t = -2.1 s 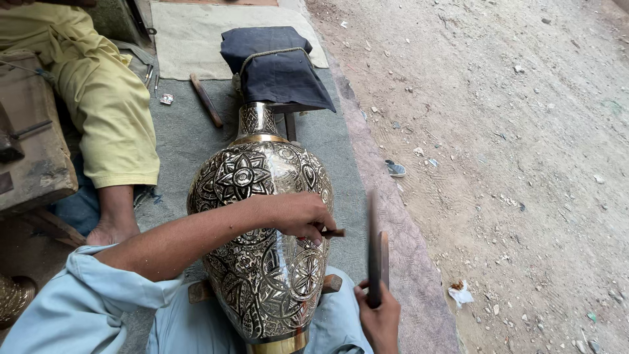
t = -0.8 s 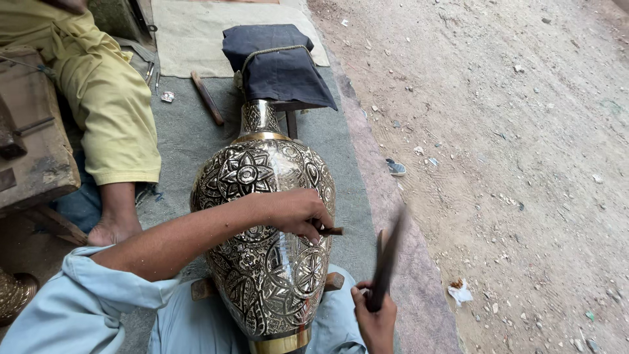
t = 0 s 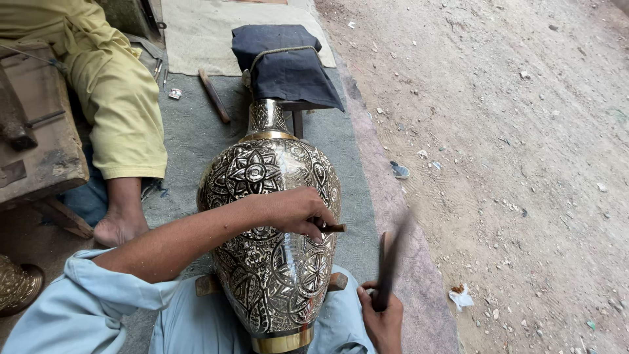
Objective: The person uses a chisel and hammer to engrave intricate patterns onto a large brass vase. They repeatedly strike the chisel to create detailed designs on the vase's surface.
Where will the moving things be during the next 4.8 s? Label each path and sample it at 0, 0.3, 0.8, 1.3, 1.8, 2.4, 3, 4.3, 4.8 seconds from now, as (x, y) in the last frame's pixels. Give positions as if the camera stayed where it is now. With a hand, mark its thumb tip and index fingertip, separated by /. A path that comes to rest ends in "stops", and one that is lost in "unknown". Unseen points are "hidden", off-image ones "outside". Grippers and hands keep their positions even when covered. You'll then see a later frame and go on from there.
small metal chisel: (332, 228) (332, 230) (327, 228) (327, 225) (322, 226) (318, 225) (313, 220) (303, 222) (303, 220)
flat dark wooden mallet stick: (391, 263) (375, 251) (383, 273) (388, 243) (358, 243) (367, 238) (394, 220) (415, 213) (386, 221)
left hand: (316, 241)/(329, 232) (315, 245)/(327, 236) (314, 242)/(324, 233) (314, 240)/(323, 231) (312, 240)/(327, 230) (308, 239)/(322, 227) (307, 237)/(316, 226) (299, 237)/(310, 223) (299, 238)/(308, 225)
right hand: (361, 288)/(365, 287) (359, 290)/(364, 290) (362, 287)/(366, 286) (366, 279)/(371, 276) (361, 279)/(367, 275) (360, 278)/(366, 274) (366, 265)/(369, 259) (368, 262)/(367, 256) (371, 260)/(377, 256)

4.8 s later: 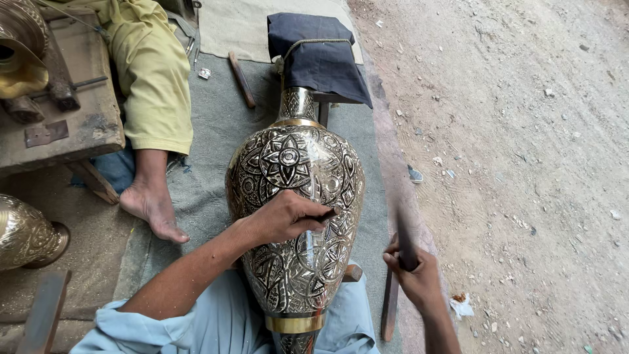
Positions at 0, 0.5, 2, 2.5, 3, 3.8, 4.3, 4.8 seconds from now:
small metal chisel: (328, 213) (317, 214) (312, 221) (306, 219) (300, 224) (276, 211) (298, 222) (299, 224)
flat dark wooden mallet stick: (404, 224) (362, 221) (387, 214) (354, 217) (400, 230) (459, 220) (487, 202) (349, 217)
left hand: (322, 230)/(332, 219) (318, 228)/(325, 214) (311, 235)/(316, 219) (306, 233)/(310, 216) (303, 237)/(301, 224) (287, 221)/(284, 215) (303, 236)/(303, 223) (305, 238)/(304, 226)
right hand: (385, 261)/(391, 257) (388, 253)/(389, 252) (384, 248)/(387, 241) (391, 247)/(386, 236) (387, 244)/(391, 240) (408, 242)/(411, 240) (406, 232)/(415, 230) (360, 225)/(355, 217)

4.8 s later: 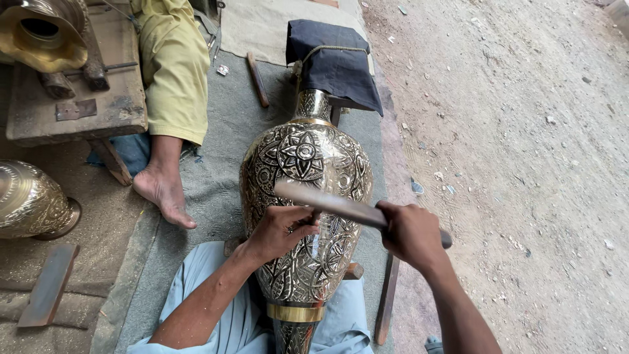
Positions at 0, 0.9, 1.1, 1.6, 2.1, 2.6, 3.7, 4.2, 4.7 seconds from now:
small metal chisel: (314, 215) (296, 210) (306, 219) (304, 218) (297, 220) (308, 222) (298, 224) (302, 230) (303, 229)
flat dark wooden mallet stick: (362, 213) (369, 197) (382, 216) (344, 206) (357, 213) (489, 221) (340, 210) (358, 225) (357, 227)
left hand: (319, 229)/(319, 217) (308, 223)/(306, 217) (311, 230)/(308, 221) (313, 231)/(311, 222) (306, 227)/(305, 219) (313, 232)/(312, 222) (309, 235)/(307, 226) (309, 237)/(306, 228) (311, 239)/(310, 231)
right hand: (372, 221)/(367, 214) (388, 225)/(390, 216) (412, 226)/(411, 213) (377, 227)/(374, 222) (393, 235)/(387, 226) (400, 224)/(405, 216) (384, 237)/(376, 235) (389, 233)/(380, 229) (386, 235)/(376, 230)

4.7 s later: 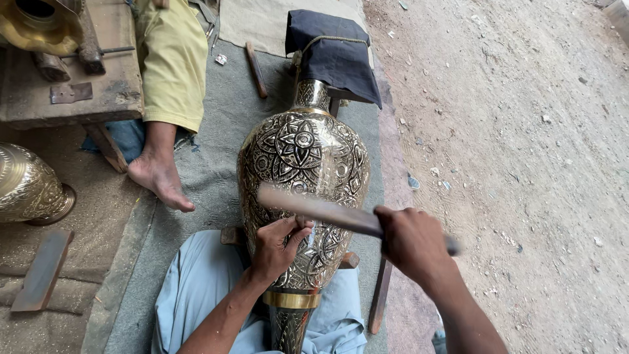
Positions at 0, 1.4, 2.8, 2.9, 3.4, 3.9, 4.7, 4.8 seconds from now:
small metal chisel: (302, 221) (290, 240) (292, 250) (292, 251) (292, 258) (295, 260) (289, 214) (308, 225)
flat dark wooden mallet stick: (356, 220) (373, 232) (367, 237) (330, 239) (364, 243) (340, 243) (387, 316) (365, 303)
left hand: (310, 231)/(309, 223) (308, 234)/(303, 225) (307, 240)/(303, 232) (307, 240)/(303, 232) (305, 247)/(300, 240) (308, 245)/(306, 239) (295, 223)/(293, 215) (315, 233)/(312, 225)
right hand: (385, 228)/(375, 223) (390, 231)/(381, 230) (390, 235)/(382, 234) (390, 235)/(380, 232) (385, 242)/(383, 237) (386, 242)/(377, 230) (345, 308)/(348, 310) (328, 311)/(330, 312)

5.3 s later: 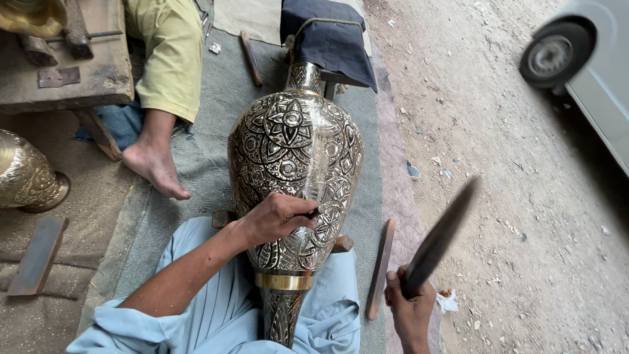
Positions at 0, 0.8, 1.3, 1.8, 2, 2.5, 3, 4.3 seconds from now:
small metal chisel: (312, 211) (319, 221) (319, 222) (314, 225) (308, 225) (310, 225) (313, 230) (291, 205)
flat dark wooden mallet stick: (438, 239) (377, 244) (350, 240) (366, 234) (356, 239) (426, 255) (364, 239) (342, 212)
left hand: (314, 225)/(321, 208) (316, 233)/(326, 222) (314, 233)/(325, 223) (310, 236)/(319, 227) (305, 241)/(313, 229) (307, 232)/(317, 222) (307, 239)/(319, 228) (292, 204)/(289, 199)
right hand: (385, 272)/(394, 277) (371, 281)/(377, 276) (368, 279)/(375, 271) (365, 275)/(371, 265) (368, 279)/(370, 266) (377, 273)/(383, 272) (363, 279)/(368, 266) (369, 237)/(381, 236)

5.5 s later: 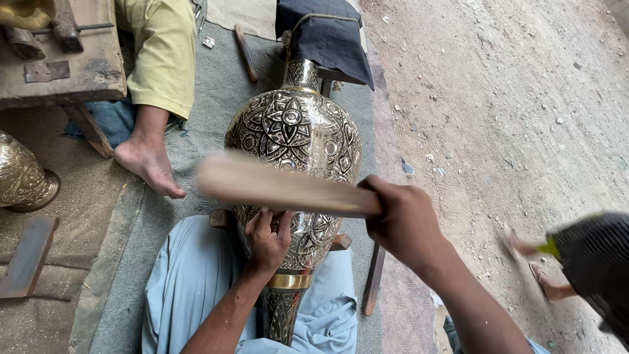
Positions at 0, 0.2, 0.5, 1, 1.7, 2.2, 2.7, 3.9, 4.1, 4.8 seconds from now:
small metal chisel: (276, 220) (275, 222) (276, 222) (278, 218) (278, 228) (281, 218) (283, 223) (177, 228) (183, 228) (188, 225)
flat dark wooden mallet stick: (300, 192) (321, 203) (326, 203) (348, 206) (310, 212) (368, 212) (331, 205) hidden hidden hidden
left hand: (290, 209)/(287, 205) (290, 211)/(286, 204) (291, 210)/(286, 202) (295, 210)/(290, 201) (295, 210)/(290, 202) (297, 211)/(295, 201) (301, 211)/(299, 202) (185, 223)/(186, 215) (190, 225)/(190, 217) (193, 222)/(192, 215)
right hand: (370, 210)/(358, 195) (368, 201)/(366, 201) (378, 200)/(378, 201) (384, 210)/(382, 209) (392, 214)/(388, 212) (396, 212)/(392, 208) (402, 222)/(386, 208) (309, 332)/(306, 325) (337, 315)/(335, 310) (355, 318)/(350, 311)

